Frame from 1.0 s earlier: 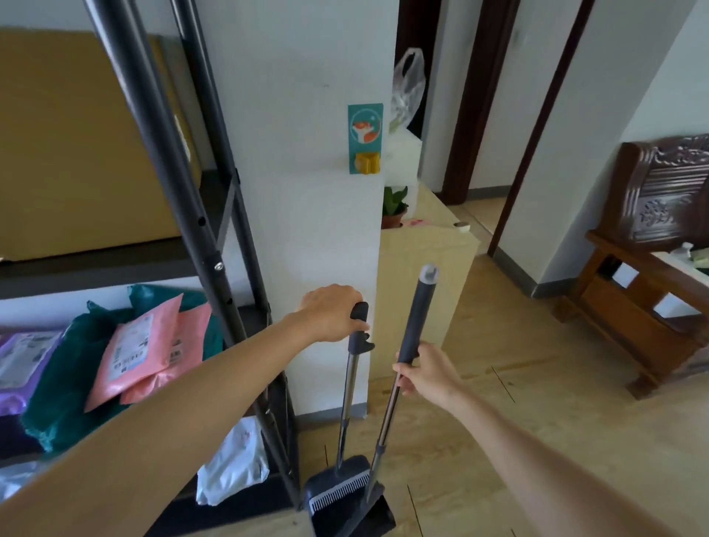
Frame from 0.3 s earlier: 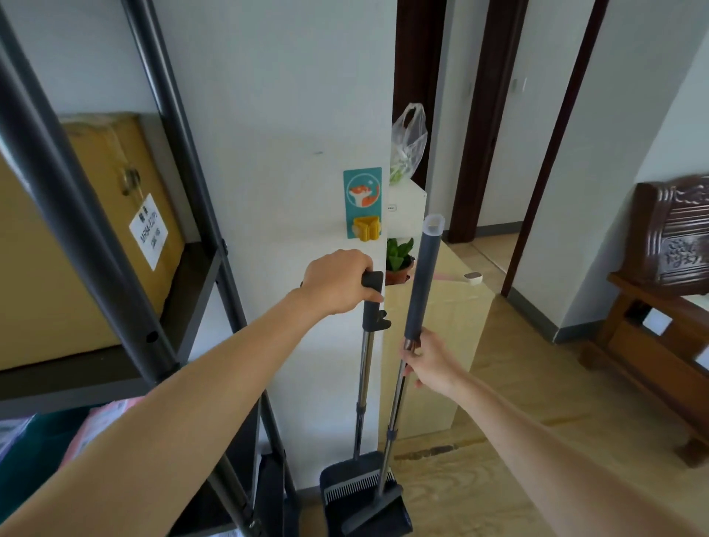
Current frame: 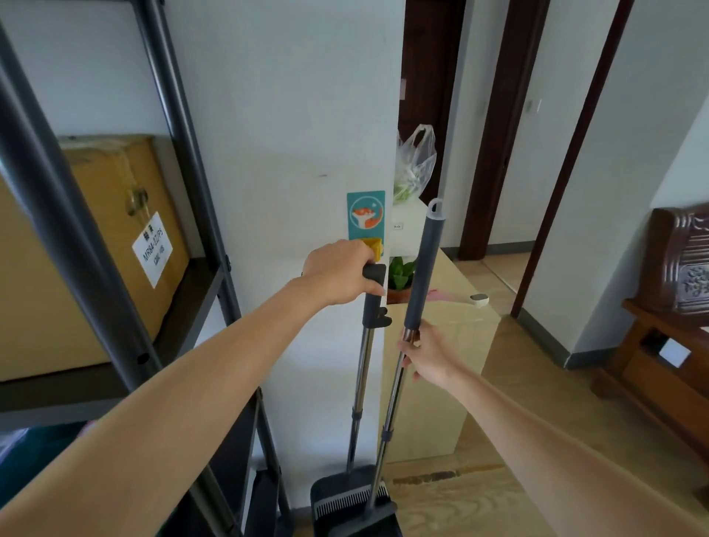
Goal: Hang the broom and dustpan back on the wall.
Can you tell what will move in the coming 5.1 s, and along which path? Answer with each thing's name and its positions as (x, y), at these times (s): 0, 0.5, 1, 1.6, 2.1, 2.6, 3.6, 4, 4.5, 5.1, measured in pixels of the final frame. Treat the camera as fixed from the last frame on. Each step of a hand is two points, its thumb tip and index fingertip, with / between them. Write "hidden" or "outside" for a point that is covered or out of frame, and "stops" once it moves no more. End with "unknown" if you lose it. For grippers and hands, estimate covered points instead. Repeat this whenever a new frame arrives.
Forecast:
broom with steel pole and gray grip: (390, 421) (399, 379) (400, 333) (404, 316) (400, 316) (398, 322) (393, 314) (392, 320) (395, 316) (394, 286)
long-handled dark dustpan: (357, 413) (374, 375) (382, 330) (387, 311) (386, 309) (384, 314) (387, 306) (387, 313) (386, 318) (382, 319)
left hand: (388, 285)/(371, 266) (384, 221)/(365, 213) (381, 166)/(360, 163) (390, 145)/(370, 145) (388, 147)/(369, 147) (386, 156)/(370, 155) (373, 161)/(362, 154) (376, 161)/(357, 159) (364, 154)/(360, 141) (359, 150)/(362, 138)
right hand: (397, 338)/(401, 328) (388, 280)/(393, 275) (385, 260)/(384, 262) (374, 268)/(386, 252) (366, 269)/(380, 248) (367, 275)/(380, 251) (364, 266)/(382, 244) (376, 270)/(384, 247) (382, 258)/(386, 249) (381, 220)/(386, 215)

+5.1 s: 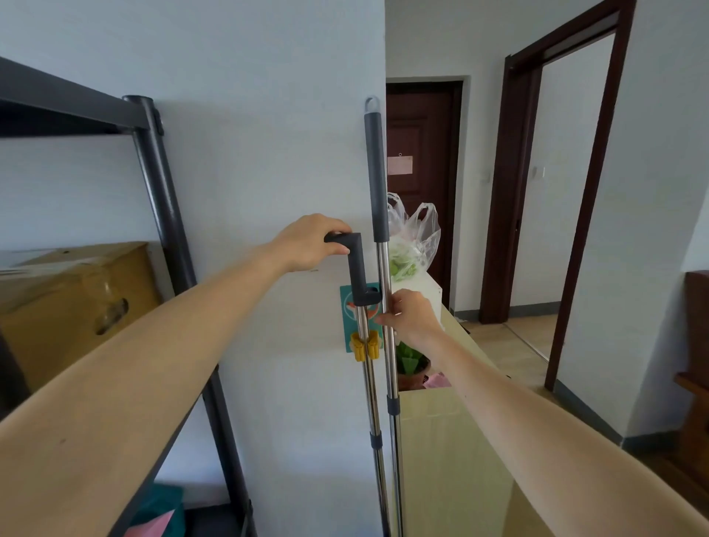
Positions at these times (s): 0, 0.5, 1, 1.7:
right hand: (375, 315)/(381, 308) (355, 311)/(374, 292) (349, 300)/(373, 287) (349, 304)/(371, 287)

